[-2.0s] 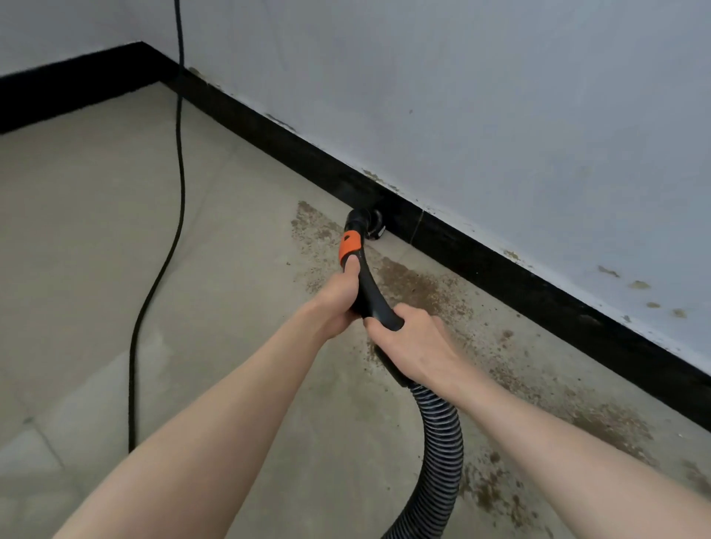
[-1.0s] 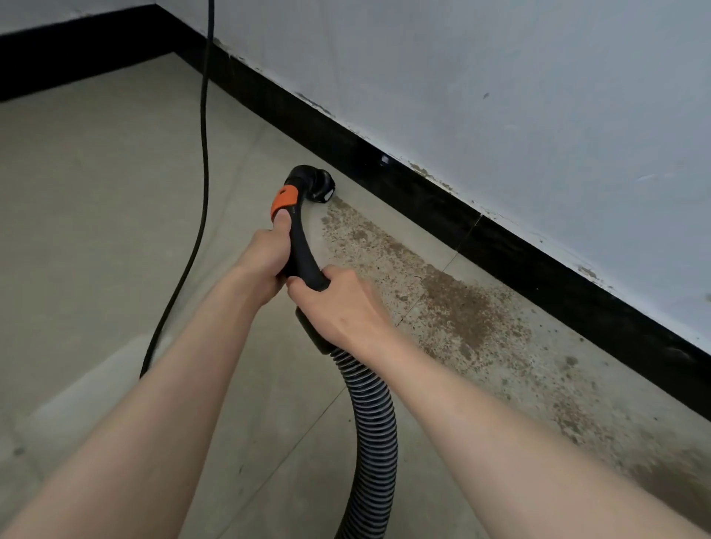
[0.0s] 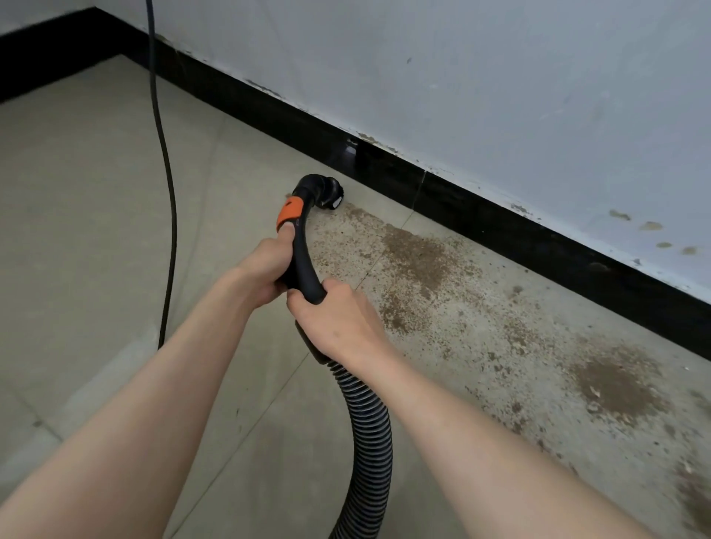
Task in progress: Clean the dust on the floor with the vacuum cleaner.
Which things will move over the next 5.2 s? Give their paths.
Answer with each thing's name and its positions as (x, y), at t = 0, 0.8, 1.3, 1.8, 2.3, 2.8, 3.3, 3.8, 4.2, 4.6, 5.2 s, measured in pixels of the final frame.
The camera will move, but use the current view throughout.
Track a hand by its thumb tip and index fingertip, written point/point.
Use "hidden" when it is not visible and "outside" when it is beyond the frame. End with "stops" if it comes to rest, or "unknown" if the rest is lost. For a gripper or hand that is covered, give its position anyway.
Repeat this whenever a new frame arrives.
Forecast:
black vacuum hose with orange-trimmed handle and nozzle: (304, 276) (361, 324) (424, 342) (449, 335) (352, 290) (249, 277) (261, 274) (289, 295) (333, 308) (393, 319) (345, 291)
left hand: (290, 222)/(303, 247) (354, 260)/(365, 289) (419, 278)/(426, 310) (438, 271)/(444, 301) (335, 227)/(342, 252) (229, 224)/(247, 248) (244, 221)/(262, 248) (274, 236)/(286, 261) (320, 246)/(327, 277) (385, 255)/(389, 287) (332, 233)/(341, 260)
right hand: (288, 284)/(308, 302) (347, 336)/(364, 363) (417, 360)/(432, 387) (446, 352)/(463, 380) (346, 308)/(366, 329) (244, 292)/(269, 304) (250, 287)/(275, 303) (274, 310)/(297, 329) (323, 326)/(343, 351) (387, 334)/(397, 355) (339, 306)/(354, 325)

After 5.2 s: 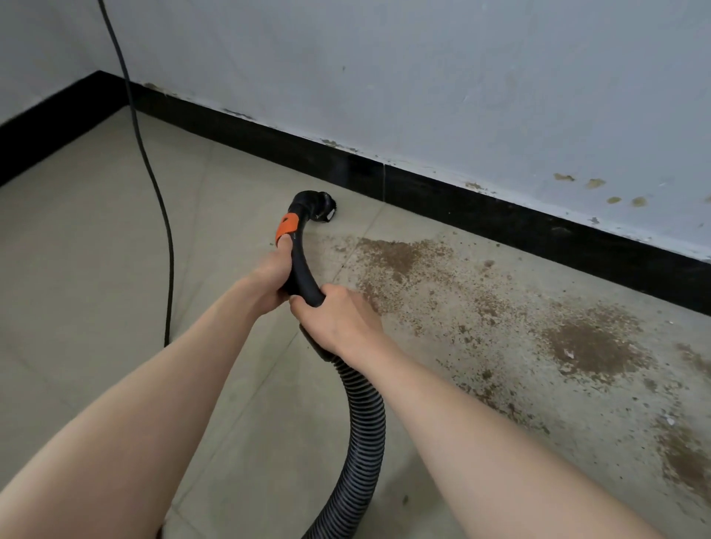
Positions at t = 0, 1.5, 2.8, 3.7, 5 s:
black vacuum hose with orange-trimmed handle and nozzle: (303, 280) (278, 345) (316, 343) (387, 354) (244, 352)
left hand: (289, 232)/(304, 255) (265, 289)/(275, 306) (304, 282)/(312, 303) (386, 288)/(388, 310) (228, 295)/(237, 313)
right hand: (289, 292)/(310, 308) (269, 370)/(297, 383) (306, 367)/(336, 386) (380, 376)/(395, 393) (231, 382)/(263, 390)

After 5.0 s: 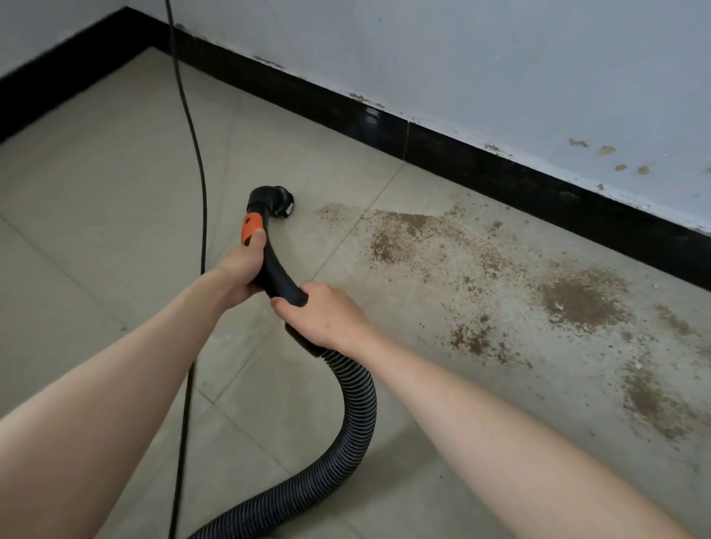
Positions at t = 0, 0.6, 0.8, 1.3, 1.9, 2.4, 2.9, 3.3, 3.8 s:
black vacuum hose with orange-trimmed handle and nozzle: (277, 279) (314, 282) (325, 290) (343, 295) (403, 311) (430, 306) (342, 268) (330, 271) (392, 269)
left hand: (263, 230)/(267, 249) (299, 234)/(304, 251) (311, 238)/(316, 257) (332, 244)/(335, 259) (396, 255)/(396, 276) (423, 249)/(422, 272) (322, 221)/(323, 237) (311, 227)/(314, 242) (379, 218)/(377, 238)
right hand: (270, 297)/(295, 309) (306, 299)/(328, 314) (318, 307)/(341, 323) (339, 315)/(363, 329) (399, 332)/(427, 352) (426, 325)/(449, 345) (341, 286)/(365, 299) (328, 289)/(351, 301) (389, 284)/(410, 303)

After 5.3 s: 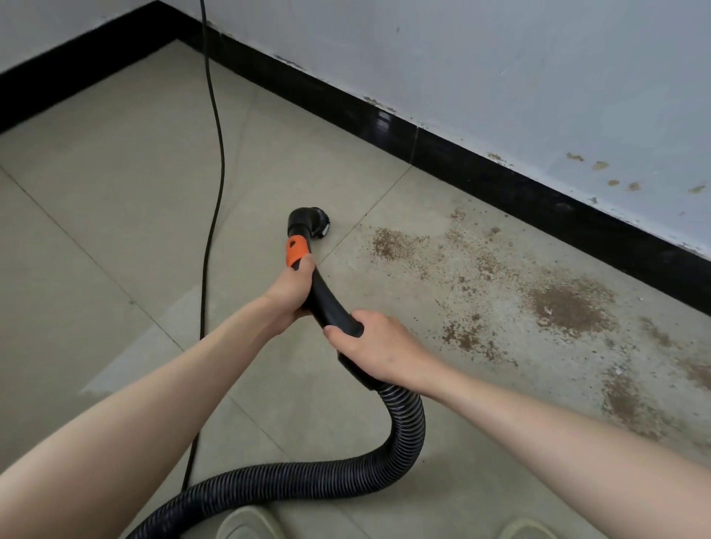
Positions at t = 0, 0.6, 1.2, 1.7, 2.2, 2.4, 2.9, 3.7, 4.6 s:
black vacuum hose with orange-trimmed handle and nozzle: (327, 307) (381, 327) (435, 323) (364, 320) (343, 344) (326, 350) (346, 353) (375, 337) (429, 332)
left hand: (311, 257)/(316, 272) (375, 273)/(378, 291) (431, 265)/(432, 289) (349, 271)/(353, 285) (315, 282)/(329, 300) (302, 299)/(312, 319) (329, 299)/(342, 317) (364, 277)/(375, 305) (425, 271)/(431, 299)
right hand: (322, 323)/(345, 339) (376, 350)/(400, 368) (428, 342)/(447, 365) (369, 346)/(386, 357) (354, 376)/(381, 385) (321, 372)/(350, 363) (341, 379)/(366, 398) (361, 353)/(385, 377) (414, 343)/(433, 373)

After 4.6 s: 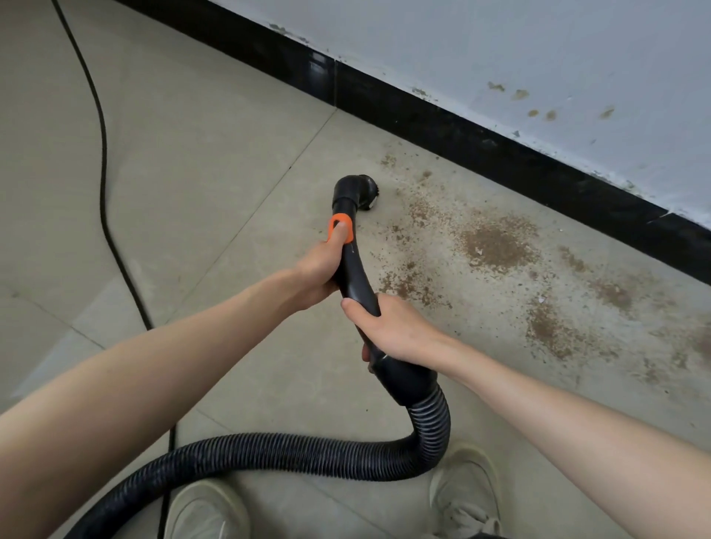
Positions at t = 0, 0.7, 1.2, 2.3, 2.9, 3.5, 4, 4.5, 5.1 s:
black vacuum hose with orange-trimmed handle and nozzle: (357, 286) (304, 327) (346, 310) (289, 356) (352, 346) (390, 343) (330, 384) (383, 421) (415, 421)
left hand: (349, 223)/(358, 252) (289, 261)/(299, 288) (336, 245)/(344, 274) (266, 290)/(280, 312) (341, 276)/(349, 305) (377, 272)/(384, 299) (300, 313)/(314, 339) (342, 354)/(357, 376) (378, 352)/(393, 376)
right hand: (340, 299)/(362, 326) (287, 350)/(321, 376) (331, 329)/(358, 360) (280, 382)/(324, 405) (335, 368)/(363, 398) (375, 361)/(397, 393) (321, 414)/(362, 443) (391, 459)/(439, 487) (419, 463)/(460, 487)

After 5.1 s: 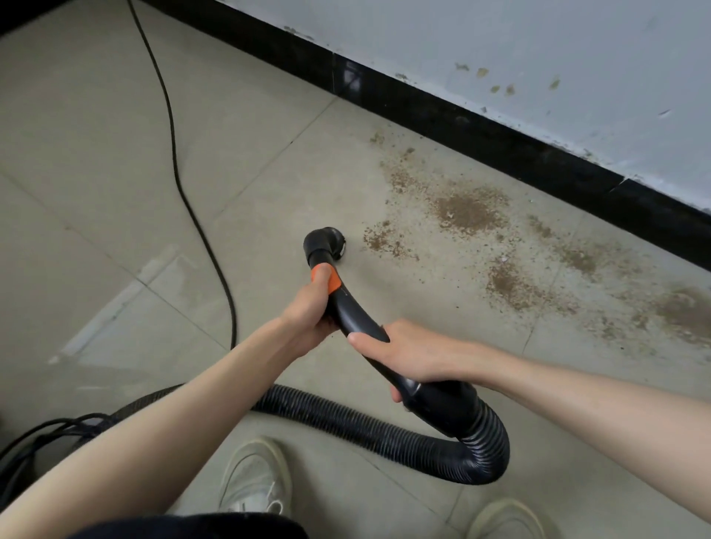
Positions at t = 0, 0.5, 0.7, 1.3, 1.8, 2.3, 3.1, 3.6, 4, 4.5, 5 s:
black vacuum hose with orange-trimmed handle and nozzle: (353, 318) (359, 355) (369, 357) (392, 321) (385, 294) (375, 251) (378, 209) (347, 173) (364, 180) (390, 205) (430, 235)
left hand: (333, 268)/(344, 288) (329, 305)/(340, 322) (342, 308)/(352, 325) (369, 270)/(382, 292) (365, 239)/(377, 262) (356, 206)/(365, 224) (362, 162)/(368, 179) (332, 134)/(347, 163) (350, 138)/(364, 161) (383, 159)/(386, 183) (431, 187)/(428, 207)
right hand: (345, 336)/(382, 367) (355, 378)/(400, 405) (366, 380)/(408, 405) (386, 340)/(422, 370) (386, 318)/(417, 340) (379, 263)/(403, 278) (381, 218)/(403, 245) (345, 177)/(365, 188) (358, 184)/(379, 198) (382, 209)/(399, 230) (423, 242)/(438, 265)

